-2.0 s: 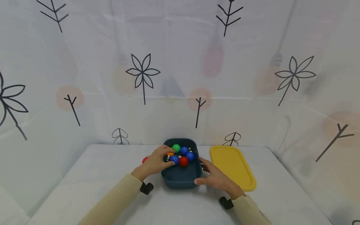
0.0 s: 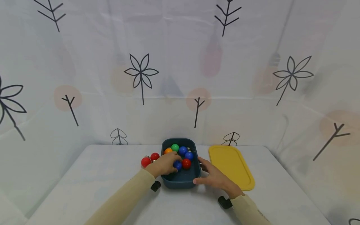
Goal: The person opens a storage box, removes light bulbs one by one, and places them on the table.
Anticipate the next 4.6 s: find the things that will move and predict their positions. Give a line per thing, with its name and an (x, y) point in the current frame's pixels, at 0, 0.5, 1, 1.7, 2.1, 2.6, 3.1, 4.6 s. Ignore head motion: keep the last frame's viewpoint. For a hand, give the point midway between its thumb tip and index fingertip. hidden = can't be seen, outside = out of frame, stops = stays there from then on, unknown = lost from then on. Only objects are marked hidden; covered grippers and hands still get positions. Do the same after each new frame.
blue light bulb: (178, 165) (178, 162) (174, 155) (158, 155) (144, 155) (136, 156) (137, 158) (137, 159)
left hand: (185, 168) (186, 163) (182, 156) (165, 155) (152, 155) (143, 156) (144, 159) (153, 155)

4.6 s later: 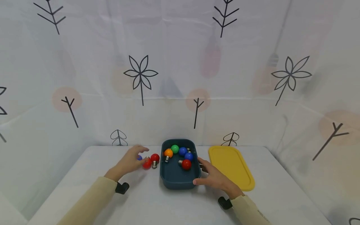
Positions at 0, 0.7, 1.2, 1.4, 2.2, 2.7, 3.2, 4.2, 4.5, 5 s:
red light bulb: (186, 164) (186, 164) (186, 164) (186, 164) (187, 166) (188, 168) (188, 166) (157, 160) (145, 160) (134, 160)
left hand: (153, 156) (179, 160) (189, 163) (191, 164) (193, 169) (195, 170) (194, 168) (164, 161) (152, 162) (141, 160)

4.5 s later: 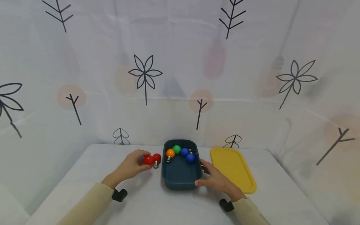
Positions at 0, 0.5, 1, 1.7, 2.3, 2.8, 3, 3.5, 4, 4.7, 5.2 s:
red light bulb: (148, 160) (136, 159) (129, 159) stops
left hand: (155, 162) (143, 160) (136, 159) (135, 159) (135, 157) (160, 153) (168, 153) (181, 156) (184, 156) (185, 158) (187, 161)

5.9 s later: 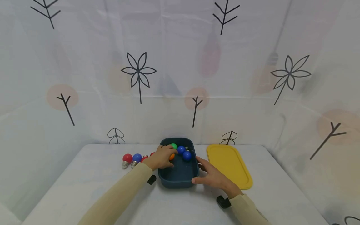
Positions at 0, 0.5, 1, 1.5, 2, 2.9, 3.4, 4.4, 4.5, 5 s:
orange light bulb: (172, 157) (174, 160) (177, 162) (178, 162) (173, 156) (149, 163) (151, 170) stops
left hand: (181, 161) (183, 163) (184, 165) (185, 166) (181, 158) (156, 164) (159, 172) (158, 174) (157, 174) (155, 170)

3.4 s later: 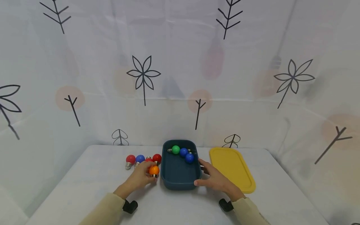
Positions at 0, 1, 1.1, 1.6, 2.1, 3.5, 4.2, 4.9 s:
left hand: (161, 173) (160, 175) (160, 175) (158, 171) (168, 163) (195, 153) (198, 160) (198, 162)

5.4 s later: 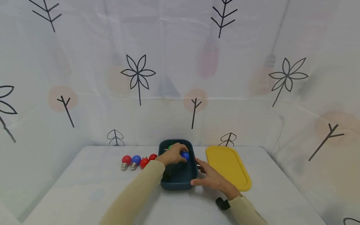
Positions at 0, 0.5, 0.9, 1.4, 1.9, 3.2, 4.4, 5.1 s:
blue light bulb: (185, 156) (178, 153) (168, 157) (154, 165) (143, 171) (139, 178) stops
left hand: (193, 157) (185, 154) (176, 158) (161, 166) (150, 172) (146, 178) (152, 169) (173, 154)

